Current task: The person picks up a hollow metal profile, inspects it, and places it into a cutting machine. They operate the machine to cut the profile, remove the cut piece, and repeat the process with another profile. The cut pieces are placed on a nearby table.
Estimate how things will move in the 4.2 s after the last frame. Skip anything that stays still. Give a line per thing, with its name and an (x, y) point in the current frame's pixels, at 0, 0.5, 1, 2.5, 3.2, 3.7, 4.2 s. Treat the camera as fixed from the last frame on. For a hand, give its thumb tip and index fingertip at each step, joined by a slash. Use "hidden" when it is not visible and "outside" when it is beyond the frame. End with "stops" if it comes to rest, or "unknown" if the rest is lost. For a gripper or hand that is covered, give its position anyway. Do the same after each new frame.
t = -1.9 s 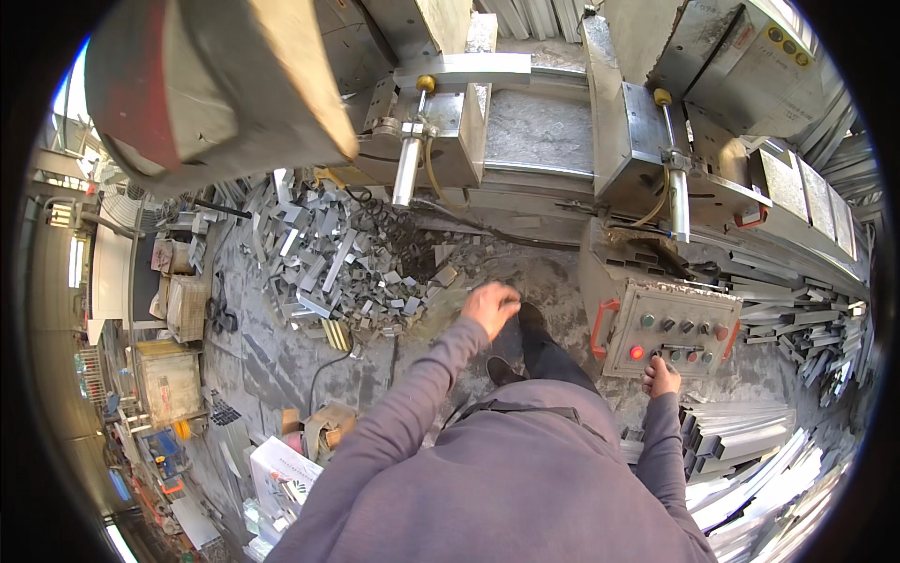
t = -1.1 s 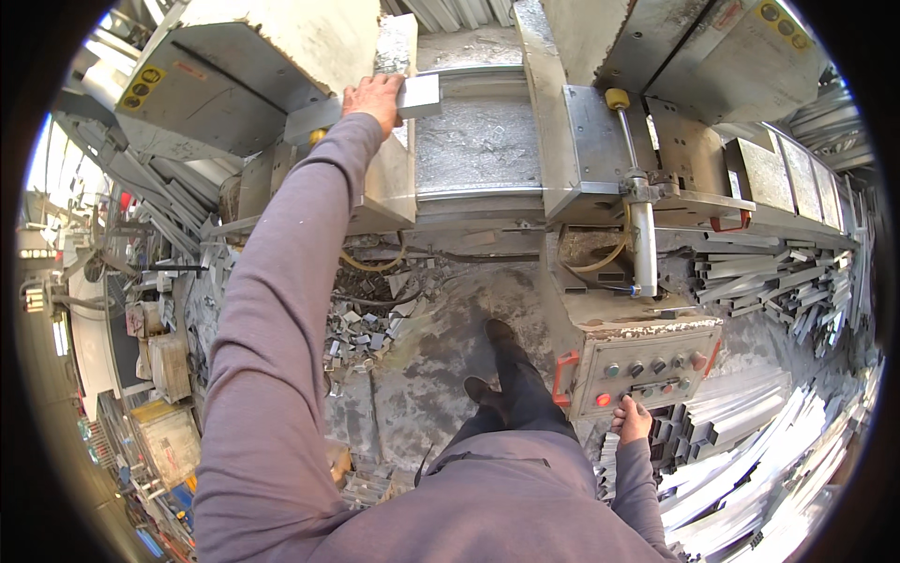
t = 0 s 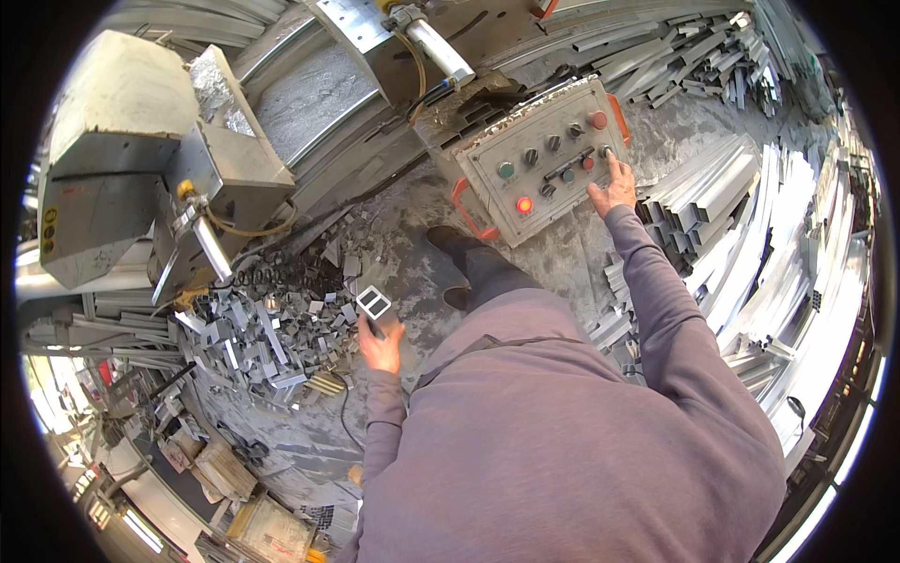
plain hollow aluminium profile: (377, 312) (377, 353) (377, 388) (462, 489) (447, 409) (477, 419) (404, 433)
short aluminium sample profile: hidden hidden hidden (608, 481) (608, 481) (607, 474) (565, 513)
left hand: (403, 329)/(368, 312) (416, 407)/(390, 411) (406, 385)/(379, 387) (465, 502)/(443, 493) (585, 463)/(592, 473) (606, 472)/(601, 475) (576, 503)/(573, 511)
right hand: (592, 186)/(609, 150) (584, 198)/(587, 159) (574, 238)/(584, 226) (470, 419)/(432, 430) (479, 365)/(457, 354) (491, 399)/(470, 384) (426, 407)/(413, 389)

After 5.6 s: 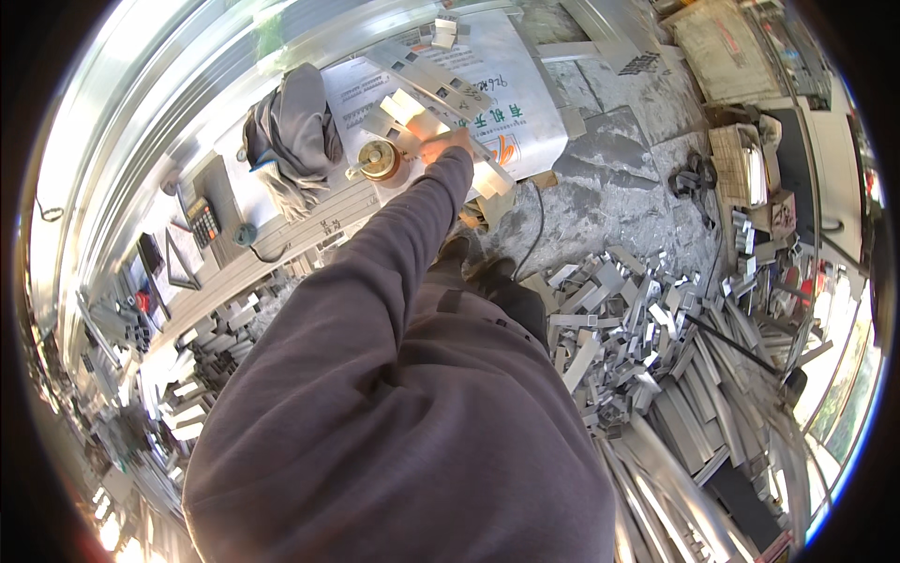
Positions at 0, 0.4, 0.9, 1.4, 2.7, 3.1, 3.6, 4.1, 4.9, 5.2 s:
plain hollow aluminium profile: (579, 365) (622, 270) (653, 223) (571, 104) (530, 69) (536, 72) (530, 68) (524, 63) (521, 70) (521, 70)
short aluminium sample profile: (450, 145) (428, 132) (416, 137) (421, 136) (502, 74) stops
pair of aluminium profiles with square holes: (433, 79) (433, 79) (433, 79) (433, 79) (433, 79) (433, 79) (433, 79) (417, 72) (485, 154) (535, 181)
left hand: (469, 131)/(441, 144) (447, 124)/(411, 145) (415, 141)/(398, 154) (444, 137)/(413, 157) (533, 89)/(502, 89) (531, 88)/(502, 89) (486, 101)/(445, 102) (469, 83)/(429, 102) (514, 234)/(464, 205) (516, 246)/(493, 208)
right hand: (564, 388)/(572, 386) (617, 317)/(624, 312) (655, 268)/(664, 255) (592, 144)/(590, 132) (553, 129)/(558, 98) (559, 122)/(564, 96) (523, 120)/(528, 80) (524, 122)/(527, 81) (524, 205)/(513, 185) (535, 233)/(532, 208)

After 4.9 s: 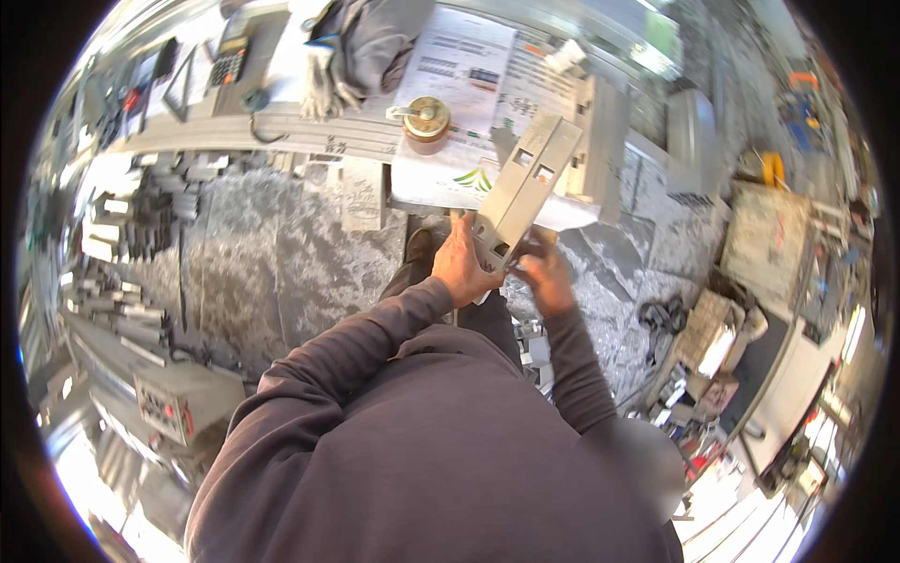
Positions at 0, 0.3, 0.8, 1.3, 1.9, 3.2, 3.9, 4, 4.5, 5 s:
pair of aluminium profiles with square holes: (526, 186) (554, 243) (531, 288) (372, 351) (225, 290) (137, 204) hidden hidden hidden hidden
left hand: (501, 274)/(473, 216) (496, 287)/(499, 239) (466, 335)/(480, 295) (352, 399)/(348, 362) (237, 289)/(251, 287) (246, 368)/(255, 374) (211, 349)/(219, 348) (206, 347)/(213, 347) (169, 339)/(173, 338) (169, 323)/(175, 319)
right hand: (528, 256)/(528, 229) (520, 288)/(532, 263) (486, 330)/(515, 301) (359, 388)/(392, 350) (236, 352)/(245, 313) (138, 217)/(144, 219) (162, 232)/(174, 220) (169, 217)/(181, 202) (239, 298)/(246, 294) (236, 332)/(250, 322)

